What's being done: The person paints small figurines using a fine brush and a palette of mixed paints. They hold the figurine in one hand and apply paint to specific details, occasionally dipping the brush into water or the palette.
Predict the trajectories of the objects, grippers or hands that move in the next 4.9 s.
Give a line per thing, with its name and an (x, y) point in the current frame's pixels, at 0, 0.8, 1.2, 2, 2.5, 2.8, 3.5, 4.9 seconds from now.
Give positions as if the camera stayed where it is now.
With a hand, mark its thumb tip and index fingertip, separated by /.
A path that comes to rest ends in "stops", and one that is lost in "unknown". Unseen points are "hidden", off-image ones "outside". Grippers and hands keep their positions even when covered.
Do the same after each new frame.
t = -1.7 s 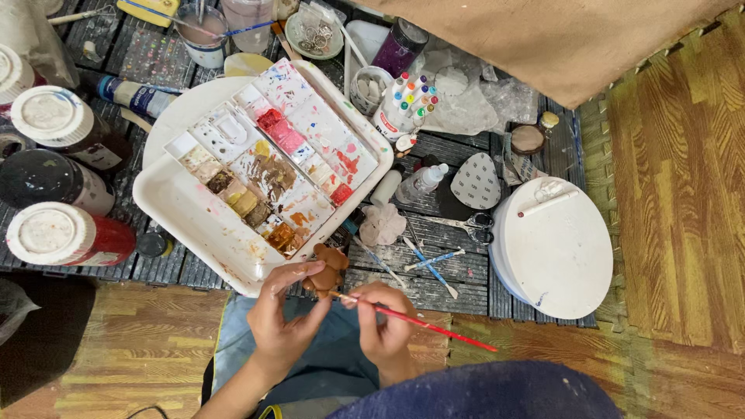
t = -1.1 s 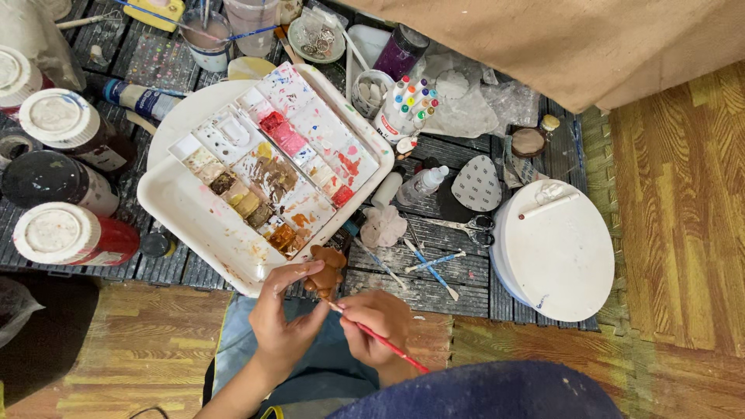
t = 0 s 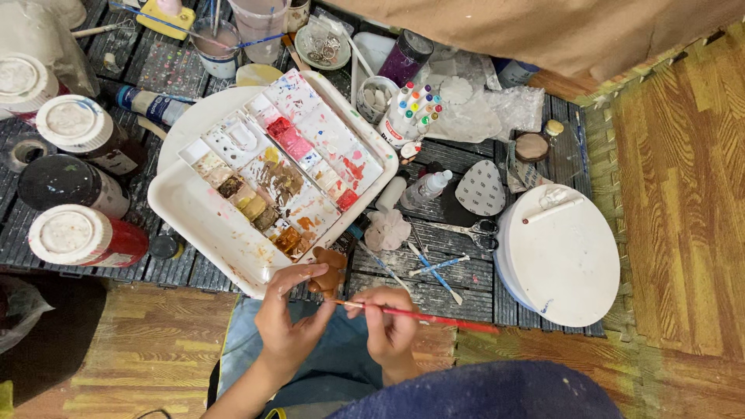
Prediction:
small brown figurine with pink flower: (328, 272) (332, 273) (333, 274) (332, 274) (331, 272) (331, 272) (315, 260) (307, 276)
red fine paintbrush: (413, 315) (412, 311) (400, 331) (389, 329) (386, 328) (396, 330) (432, 306) (366, 295)
left hand: (334, 295)/(309, 273) (336, 294)/(309, 275) (341, 296)/(312, 277) (341, 296)/(313, 277) (337, 294)/(310, 274) (337, 295)/(311, 275) (321, 285)/(285, 263) (285, 282)/(296, 273)
right hand: (370, 303)/(372, 299) (370, 298)/(369, 294) (350, 309)/(356, 305) (348, 308)/(356, 305) (358, 310)/(361, 308) (353, 310)/(357, 308) (401, 291)/(402, 287) (333, 301)/(351, 283)

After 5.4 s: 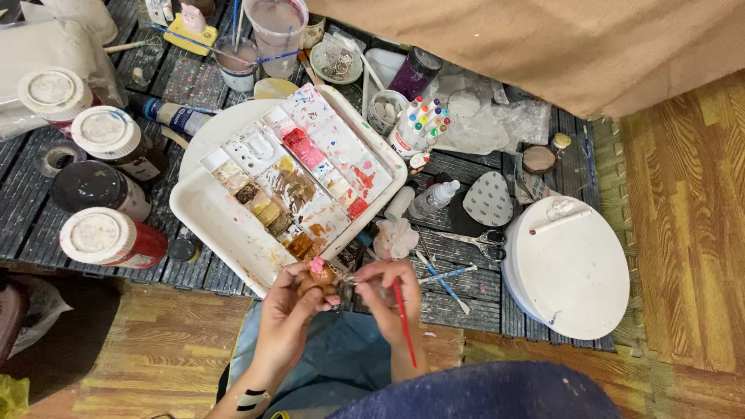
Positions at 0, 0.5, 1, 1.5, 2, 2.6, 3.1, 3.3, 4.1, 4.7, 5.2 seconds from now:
small brown figurine with pink flower: (318, 278) (316, 317) (217, 295) (237, 274) (235, 268) stops
red fine paintbrush: (402, 311) (397, 308) (403, 275) (364, 263) (355, 272) (370, 259) (361, 237) (363, 232) (355, 238) (352, 236) (361, 245)
left hand: (317, 291)/(316, 267) (305, 335)/(305, 303) (214, 309)/(203, 280) (236, 286)/(222, 265) (237, 281)/(219, 262) stops
right hand: (362, 285)/(382, 283) (354, 277)/(372, 281) (379, 259)/(362, 254) (342, 254)/(336, 250) (336, 266)/(335, 264) (348, 258)/(346, 252) (340, 241)/(336, 242) (341, 237)/(340, 238) (336, 243)/(332, 243) (338, 239)/(334, 239) (342, 250)/(344, 244)

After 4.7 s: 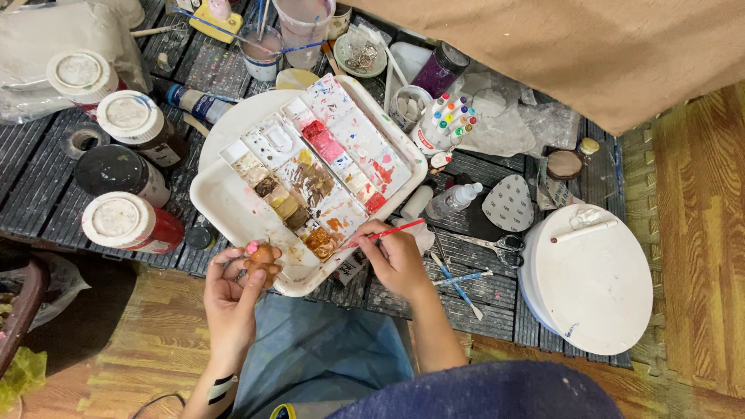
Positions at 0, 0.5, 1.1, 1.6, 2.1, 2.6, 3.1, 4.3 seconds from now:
red fine paintbrush: (376, 236) (383, 245) (388, 226) (382, 233) (374, 233) (389, 230) (382, 229) (377, 228)
right hand: (361, 238)/(357, 238) (364, 249)/(366, 243) (369, 232)/(369, 228) (361, 241)/(363, 237) (357, 243)/(356, 240) (367, 237)/(364, 232) (364, 240)/(365, 234) (355, 236)/(361, 229)

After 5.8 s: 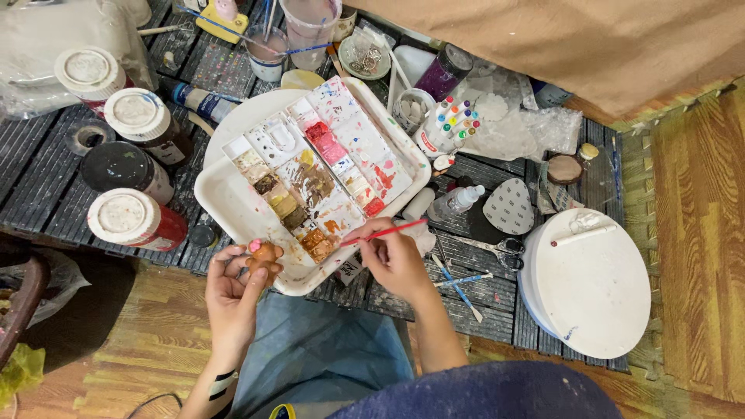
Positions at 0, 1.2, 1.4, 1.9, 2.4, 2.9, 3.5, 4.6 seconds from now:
right hand: (359, 242)/(364, 234) (351, 247)/(358, 241) (354, 250)/(361, 242) (367, 246)/(368, 241) (377, 235)/(371, 233) (380, 236)/(380, 229) (383, 234)/(385, 227) (366, 244)/(369, 230)

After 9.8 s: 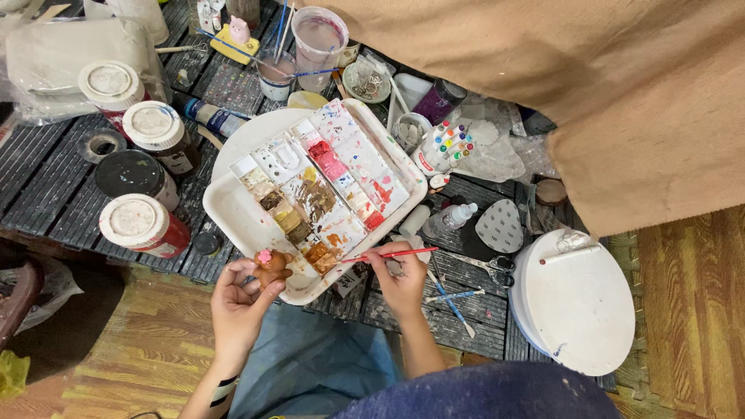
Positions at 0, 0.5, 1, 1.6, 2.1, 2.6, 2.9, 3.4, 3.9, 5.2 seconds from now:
red fine paintbrush: (388, 255) (383, 255) (381, 252) (392, 248) (393, 245) (398, 237) (395, 237) (390, 239) (394, 238) (394, 234)
right hand: (371, 253)/(379, 251) (368, 252)/(378, 248) (365, 254)/(371, 248) (384, 251)/(393, 244) (385, 250)/(393, 244) (387, 244)/(396, 238) (385, 242)/(395, 236) (379, 243)/(389, 239) (383, 240)/(392, 237) (382, 237)/(390, 232)

